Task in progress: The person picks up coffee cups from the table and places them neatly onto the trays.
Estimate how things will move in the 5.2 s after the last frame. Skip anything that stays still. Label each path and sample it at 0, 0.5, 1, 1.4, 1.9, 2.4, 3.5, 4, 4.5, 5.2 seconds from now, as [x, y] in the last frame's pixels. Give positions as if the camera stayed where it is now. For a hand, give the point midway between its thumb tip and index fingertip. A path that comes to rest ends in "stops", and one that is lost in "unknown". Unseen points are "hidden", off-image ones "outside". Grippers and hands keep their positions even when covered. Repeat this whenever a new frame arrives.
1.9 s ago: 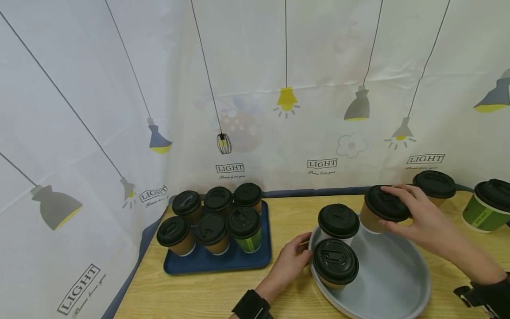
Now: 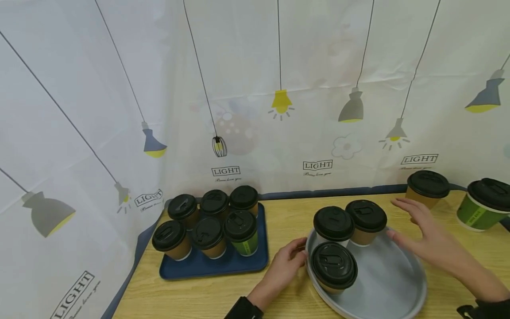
small brown paper cup with black lid: [365, 222] [349, 219] stops
brown paper cup with black lid: [426, 189] [426, 189] [426, 189] [422, 189] [420, 188] [421, 187] [418, 198] [399, 215] [388, 225] [384, 229]
white paper cup with black lid: [333, 227] [329, 241] [330, 246] stops
large brown paper cup with glossy black lid: [334, 267] [351, 282] [359, 286] stops
right hand: [384, 213] [405, 210] [425, 190] [419, 177] [415, 178] [418, 179] [413, 186] [392, 205] [379, 216] [373, 220]

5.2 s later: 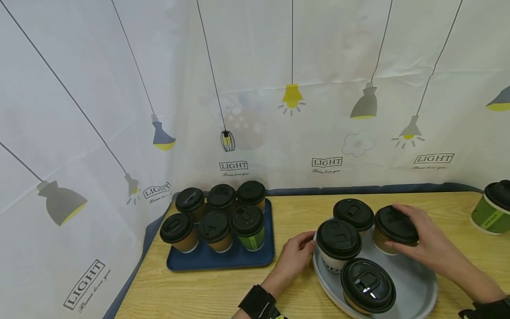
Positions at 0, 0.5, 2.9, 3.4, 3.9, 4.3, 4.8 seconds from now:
small brown paper cup with black lid: [354, 217] [350, 217] [334, 232] stops
brown paper cup with black lid: [394, 229] [392, 227] [364, 218] stops
green paper cup with black lid: [494, 207] [494, 207] hidden hidden hidden [449, 211] [419, 229]
white paper cup with black lid: [338, 245] [338, 247] [355, 270] stops
large brown paper cup with glossy black lid: [367, 286] [373, 288] [408, 289] stops
right hand: [384, 220] [394, 221] unknown

